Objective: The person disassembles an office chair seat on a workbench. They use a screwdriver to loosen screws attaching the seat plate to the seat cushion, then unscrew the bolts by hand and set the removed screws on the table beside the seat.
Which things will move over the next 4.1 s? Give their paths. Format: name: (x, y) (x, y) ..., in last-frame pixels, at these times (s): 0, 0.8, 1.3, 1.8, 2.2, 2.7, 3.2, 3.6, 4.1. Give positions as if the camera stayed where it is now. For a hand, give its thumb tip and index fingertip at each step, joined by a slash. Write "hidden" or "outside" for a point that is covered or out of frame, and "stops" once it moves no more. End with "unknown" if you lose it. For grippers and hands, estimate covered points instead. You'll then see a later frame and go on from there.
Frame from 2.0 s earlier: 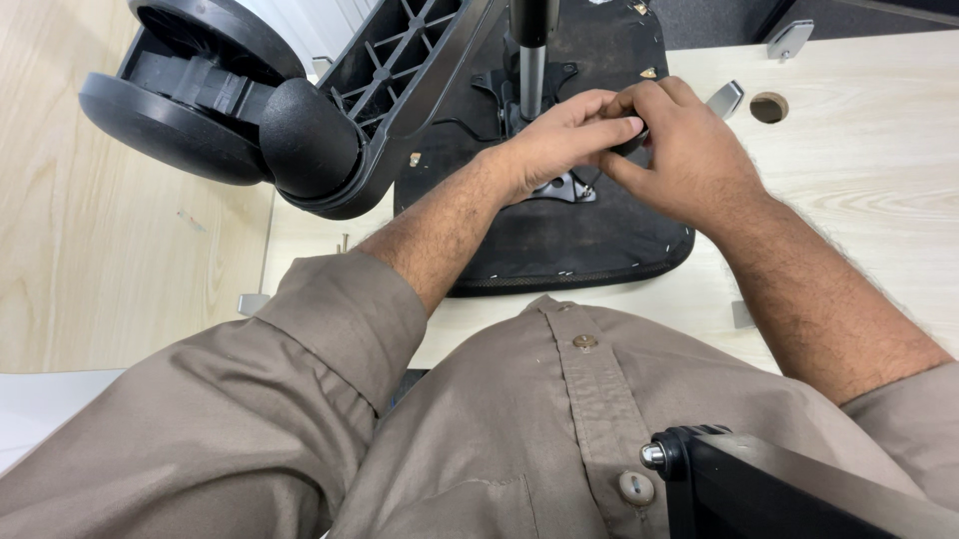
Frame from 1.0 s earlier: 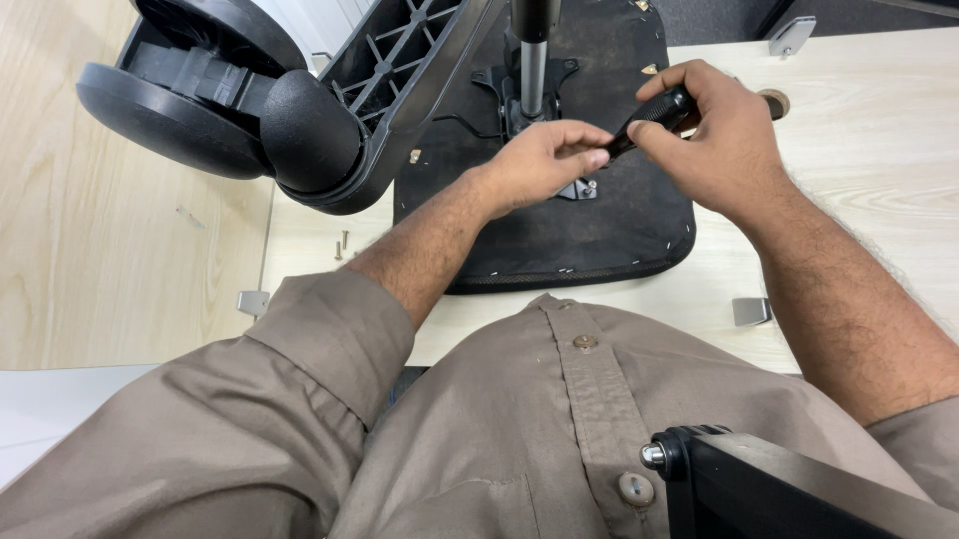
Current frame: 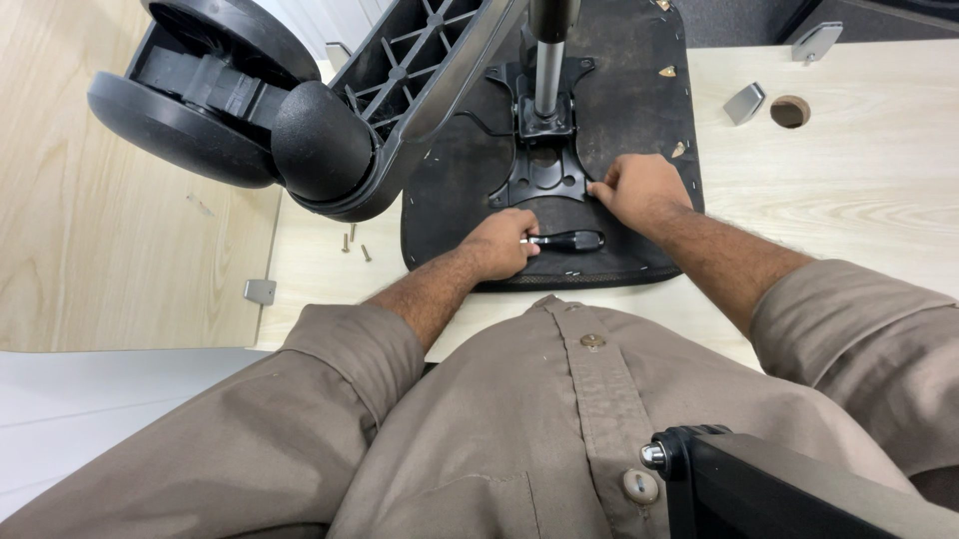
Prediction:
metal screw: (589, 187) (593, 202) (569, 228) (450, 217) (354, 271) (339, 254) (346, 266) stops
left hand: (538, 251)/(532, 238) (535, 250)/(530, 231) (562, 236)/(564, 225) (450, 228)/(444, 228) (356, 279)/(353, 278) (338, 264)/(333, 258) (346, 282)/(338, 282) (417, 264)/(406, 241) (492, 261)/(482, 210)
right hand: (591, 193)/(611, 192) (608, 206)/(604, 196) (580, 233)/(579, 230) (582, 232)/(586, 226) (586, 235)/(590, 233) (585, 238)/(588, 236) (584, 233)/(589, 230) (584, 162)/(594, 147) outside

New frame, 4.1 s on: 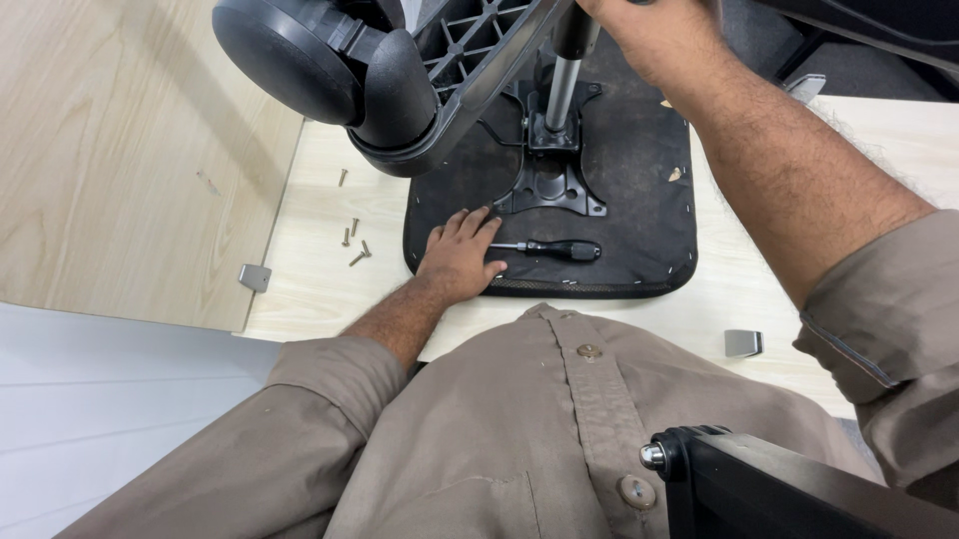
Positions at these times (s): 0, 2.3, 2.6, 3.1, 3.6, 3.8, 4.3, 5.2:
black-handled screwdriver: (542, 247) (542, 247) (542, 247) (552, 255) (554, 254) (563, 260) (589, 261) (658, 216)
wheeled chair base with gas cylinder and seat plate: (566, 67) (932, 171) (922, 176) (934, 136) stops
black seat cushion: (599, 157) (599, 157) (599, 157) (599, 157) (599, 157) (599, 157) (538, 159) (533, 170)
left hand: (503, 268)/(495, 217) (519, 281)/(508, 229) (518, 282)/(507, 228) (510, 269)/(506, 258) (513, 255)/(530, 249) (525, 254)/(536, 250) (441, 222)/(402, 215) (499, 288)/(482, 311)
right hand: (590, 7)/(612, 16) outside (939, 195)/(933, 205) (861, 199)/(873, 207) (573, 284)/(576, 243) (576, 277)/(579, 250) (597, 274)/(609, 268) (658, 232)/(674, 216)

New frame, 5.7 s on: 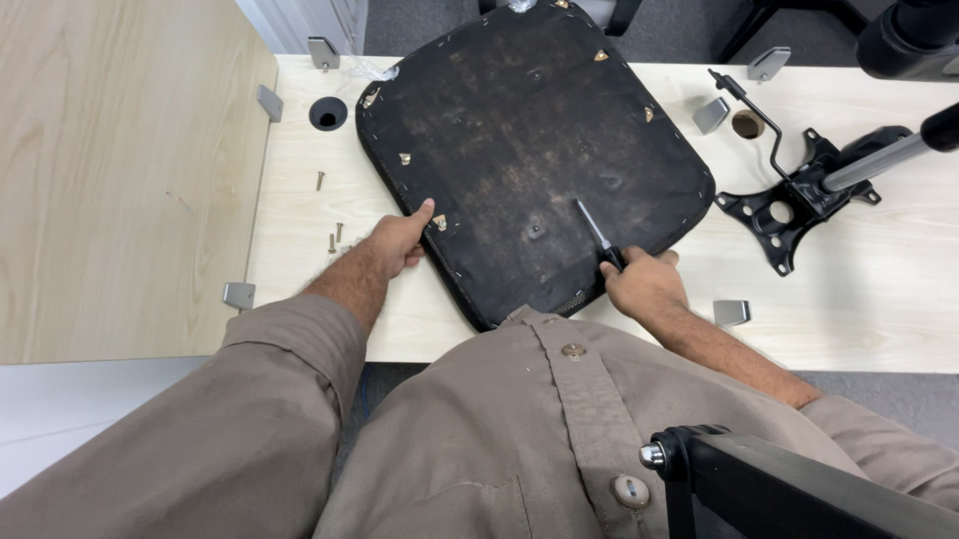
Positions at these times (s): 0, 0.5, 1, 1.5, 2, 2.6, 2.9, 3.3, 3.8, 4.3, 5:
black-handled screwdriver: (608, 252) (654, 227) (686, 208) (645, 253) (660, 211) (658, 223) (651, 235) (658, 219) (677, 195) (622, 199) (611, 203)
black seat cushion: (530, 157) (544, 151) (561, 160) (566, 150) (552, 141) (544, 137) (539, 143) (537, 139) (537, 130) (540, 124) (536, 118)
left hand: (430, 204)/(431, 233) (472, 233)/(465, 251) (473, 230)/(456, 261) (441, 213)/(404, 170) (450, 218)/(403, 186) (440, 228)/(397, 202) (428, 228)/(394, 182) (436, 236)/(400, 196) (443, 231)/(410, 194) (496, 261)/(495, 209) unknown
right hand: (605, 266)/(624, 259) (646, 237)/(654, 242) (681, 222)/(699, 214) (646, 268)/(662, 253) (659, 223)/(670, 212) (659, 234)/(670, 223) (652, 250)/(658, 242) (658, 235)/(663, 226) (671, 215)/(685, 206) (637, 226)/(650, 206) (621, 202)/(637, 178)

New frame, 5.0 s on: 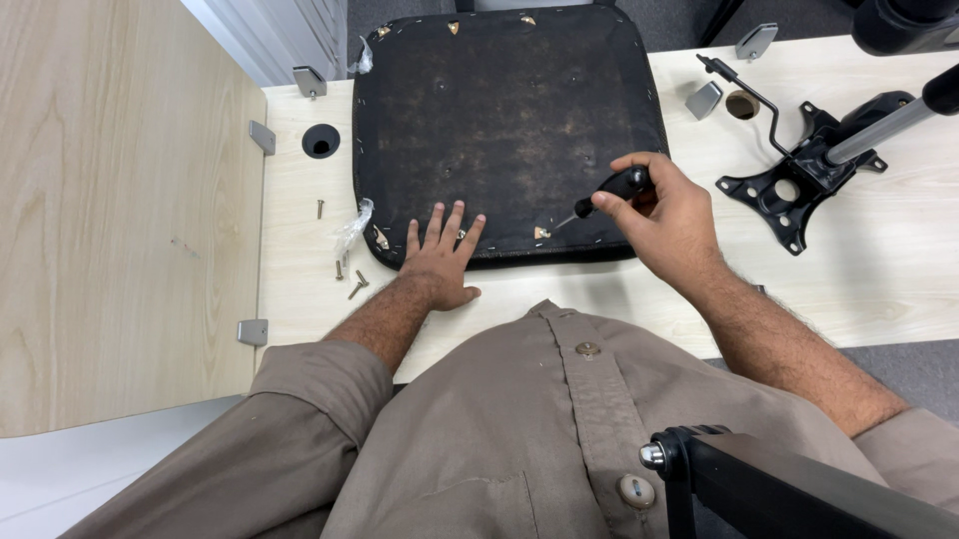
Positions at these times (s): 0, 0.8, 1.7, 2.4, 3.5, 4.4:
black-handled screwdriver: (595, 201) (585, 200) (589, 187) (571, 199) (564, 203) (561, 204)
right hand: (604, 200)/(619, 174) (582, 210)/(596, 178) (564, 209)/(577, 179) (577, 191)/(581, 159) (569, 188)/(596, 167) (559, 190)/(589, 168)

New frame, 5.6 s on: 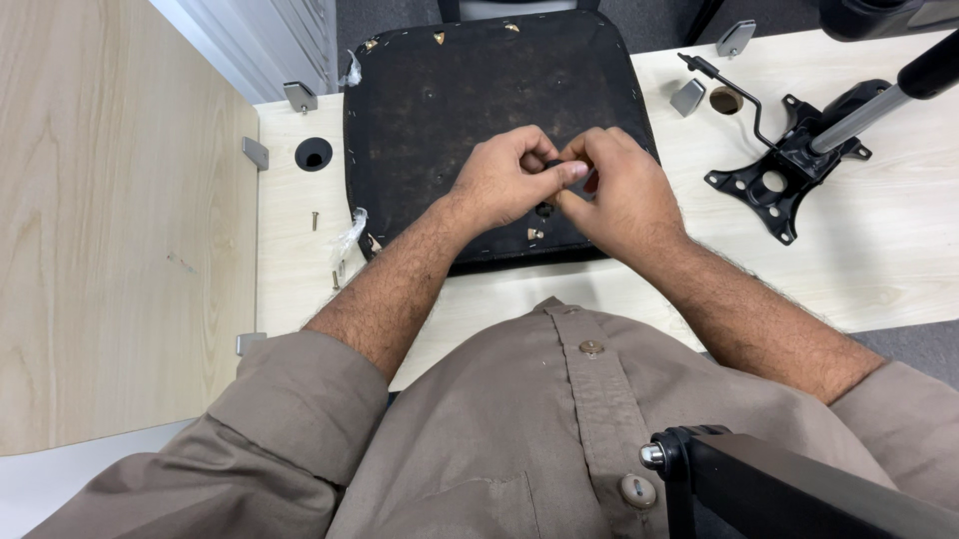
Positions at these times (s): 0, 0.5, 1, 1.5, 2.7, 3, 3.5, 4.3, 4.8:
left hand: (578, 171)/(553, 164) (572, 170)/(559, 152) (564, 167)/(565, 152) (566, 166)/(557, 159) (551, 168)/(550, 161) (555, 171)/(542, 164) (558, 174)/(545, 165) (559, 167)/(547, 156) (563, 175)/(538, 164)
right hand: (553, 192)/(572, 164) (549, 201)/(561, 153) (555, 194)/(557, 157) (550, 191)/(568, 160) (547, 198)/(544, 159) (540, 195)/(549, 162) (547, 197)/(555, 165) stops

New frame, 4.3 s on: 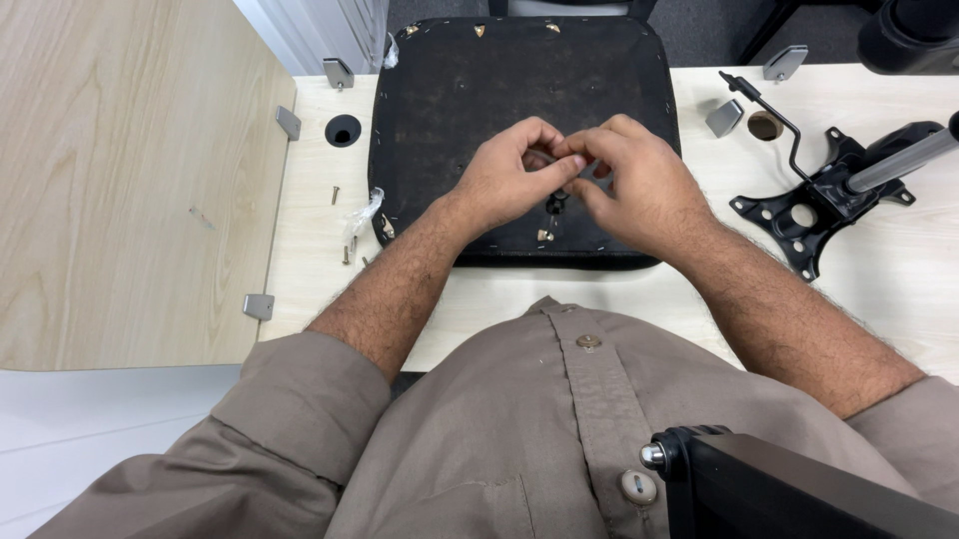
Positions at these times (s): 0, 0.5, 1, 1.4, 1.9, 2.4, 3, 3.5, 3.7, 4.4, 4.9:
left hand: (576, 163)/(566, 152) (579, 172)/(556, 159) (577, 169)/(561, 153) (576, 162)/(569, 129) (580, 171)/(569, 150) (569, 172)/(560, 157) (565, 174)/(549, 163) (564, 170)/(552, 165) (563, 165)/(557, 142) stops
right hand: (570, 188)/(570, 158) (571, 192)/(575, 159) (560, 192)/(563, 155) (561, 190)/(567, 155) (568, 192)/(569, 157) (564, 193)/(568, 155) (556, 197)/(560, 157) stops

